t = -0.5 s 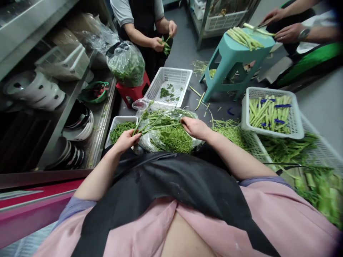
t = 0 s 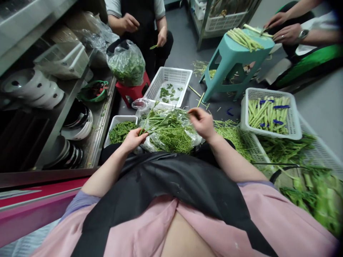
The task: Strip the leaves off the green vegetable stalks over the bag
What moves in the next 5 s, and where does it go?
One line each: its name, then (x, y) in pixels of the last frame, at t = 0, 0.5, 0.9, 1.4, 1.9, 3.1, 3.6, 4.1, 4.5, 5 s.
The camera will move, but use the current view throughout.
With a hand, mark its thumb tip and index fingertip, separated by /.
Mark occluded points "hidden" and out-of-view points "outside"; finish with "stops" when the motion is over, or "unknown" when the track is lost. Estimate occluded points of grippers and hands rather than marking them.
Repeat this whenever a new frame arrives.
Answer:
bunch of leafy green stalks: (160, 123) (163, 124) (166, 124) (163, 125) (159, 121) (154, 116) (155, 118) (150, 117) (142, 115) (149, 120)
handful of green leaves: hidden (188, 134) hidden hidden hidden (200, 123) (185, 120) (198, 106) (204, 105) (215, 103)
left hand: (150, 134)/(144, 138) (154, 134)/(149, 139) (159, 137)/(153, 142) (154, 137)/(149, 140) (147, 134)/(147, 140) (144, 132)/(139, 134) (147, 134)/(142, 136) (142, 134)/(137, 136) (132, 133)/(129, 135) (142, 133)/(137, 135)
right hand: (189, 116)/(189, 117) (190, 116)/(190, 121) (165, 137)/(166, 137) (185, 114)/(182, 118) (178, 125)/(175, 122) (192, 121)/(190, 120) (179, 122)/(176, 120) (189, 108)/(187, 109) (180, 128)/(178, 124) (170, 126)/(169, 126)

